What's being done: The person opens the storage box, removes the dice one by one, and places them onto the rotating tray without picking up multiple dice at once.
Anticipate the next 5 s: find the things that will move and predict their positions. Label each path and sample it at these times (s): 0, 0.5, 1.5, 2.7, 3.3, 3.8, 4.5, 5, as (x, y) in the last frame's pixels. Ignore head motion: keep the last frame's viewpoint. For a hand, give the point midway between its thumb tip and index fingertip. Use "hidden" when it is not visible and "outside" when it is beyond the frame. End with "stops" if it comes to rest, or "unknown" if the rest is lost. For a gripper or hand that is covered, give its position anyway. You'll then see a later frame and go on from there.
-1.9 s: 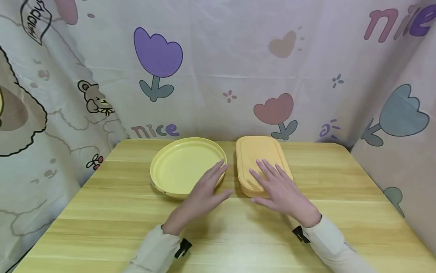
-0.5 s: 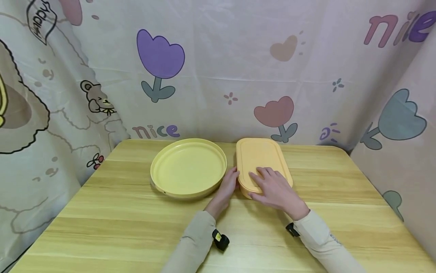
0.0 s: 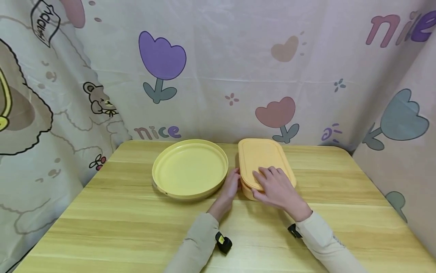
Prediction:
orange storage box lid: (266, 163) (266, 162) (269, 154) (298, 148) (318, 159) (310, 167) (306, 169) (306, 169)
left hand: (236, 172) (239, 174) (239, 176) (239, 176) (239, 176) (239, 176) (236, 170) (220, 179)
right hand: (250, 181) (254, 181) (267, 173) (314, 161) (335, 170) (334, 184) (329, 176) (307, 169)

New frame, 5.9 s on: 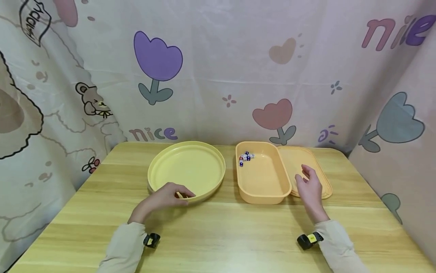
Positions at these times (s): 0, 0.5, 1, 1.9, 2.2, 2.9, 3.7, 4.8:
blue die: (241, 164) (241, 164) (241, 164) (241, 164) (241, 164) (241, 164) (247, 146) (231, 156)
right hand: (299, 170) (289, 156) (253, 142) (241, 161) (239, 164) (239, 167) (244, 148) (226, 157)

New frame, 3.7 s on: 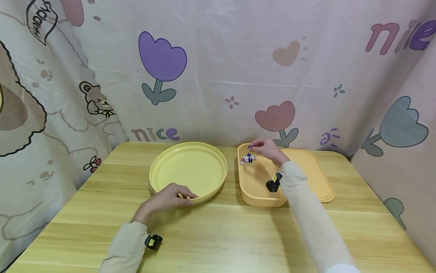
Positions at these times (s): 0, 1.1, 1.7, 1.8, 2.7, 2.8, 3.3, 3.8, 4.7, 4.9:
blue die: (250, 148) (233, 157) (218, 164) (214, 167) (209, 172) (209, 172) (211, 185) stops
right hand: (246, 149) (228, 158) (212, 167) (208, 169) (204, 174) (204, 174) (205, 172) (204, 170) (247, 139) (252, 145)

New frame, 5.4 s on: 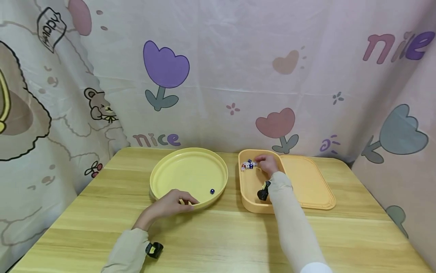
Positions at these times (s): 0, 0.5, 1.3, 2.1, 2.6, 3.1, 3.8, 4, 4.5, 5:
white die: (255, 165) (256, 165) (254, 155) (228, 155) (215, 166) (211, 174) (213, 184) stops
right hand: (253, 164) (252, 167) (251, 157) (223, 158) (208, 168) (204, 176) (206, 175) (207, 174) (208, 167) (230, 147)

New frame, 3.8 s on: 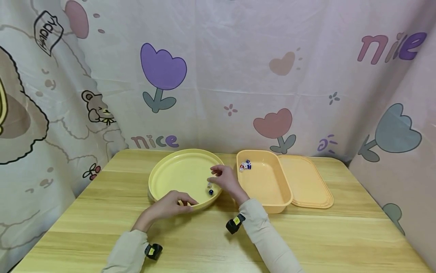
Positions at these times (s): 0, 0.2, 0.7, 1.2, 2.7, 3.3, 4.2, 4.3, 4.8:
white die: (242, 169) (242, 169) (242, 169) (242, 169) (241, 170) (242, 171) (240, 154) (239, 153) (226, 162)
right hand: (204, 176) (205, 175) (207, 168) (228, 148) (238, 173) (238, 175) (236, 156) (234, 155) (220, 165)

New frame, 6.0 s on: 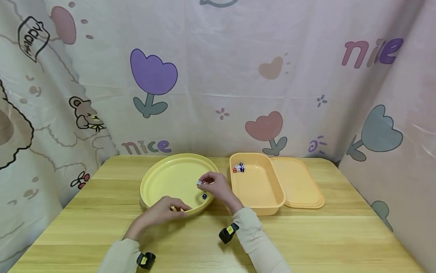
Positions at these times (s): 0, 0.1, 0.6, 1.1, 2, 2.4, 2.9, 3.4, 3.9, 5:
white die: (200, 183) (200, 183) (198, 196) stops
blue die: (242, 170) (242, 170) (242, 170) (242, 170) (242, 170) (242, 170) (242, 170) (241, 172) (243, 170) (227, 160)
right hand: (193, 186) (193, 186) (194, 185) (194, 186) (229, 152) (241, 166) (241, 172) (238, 174) (241, 174) (224, 162)

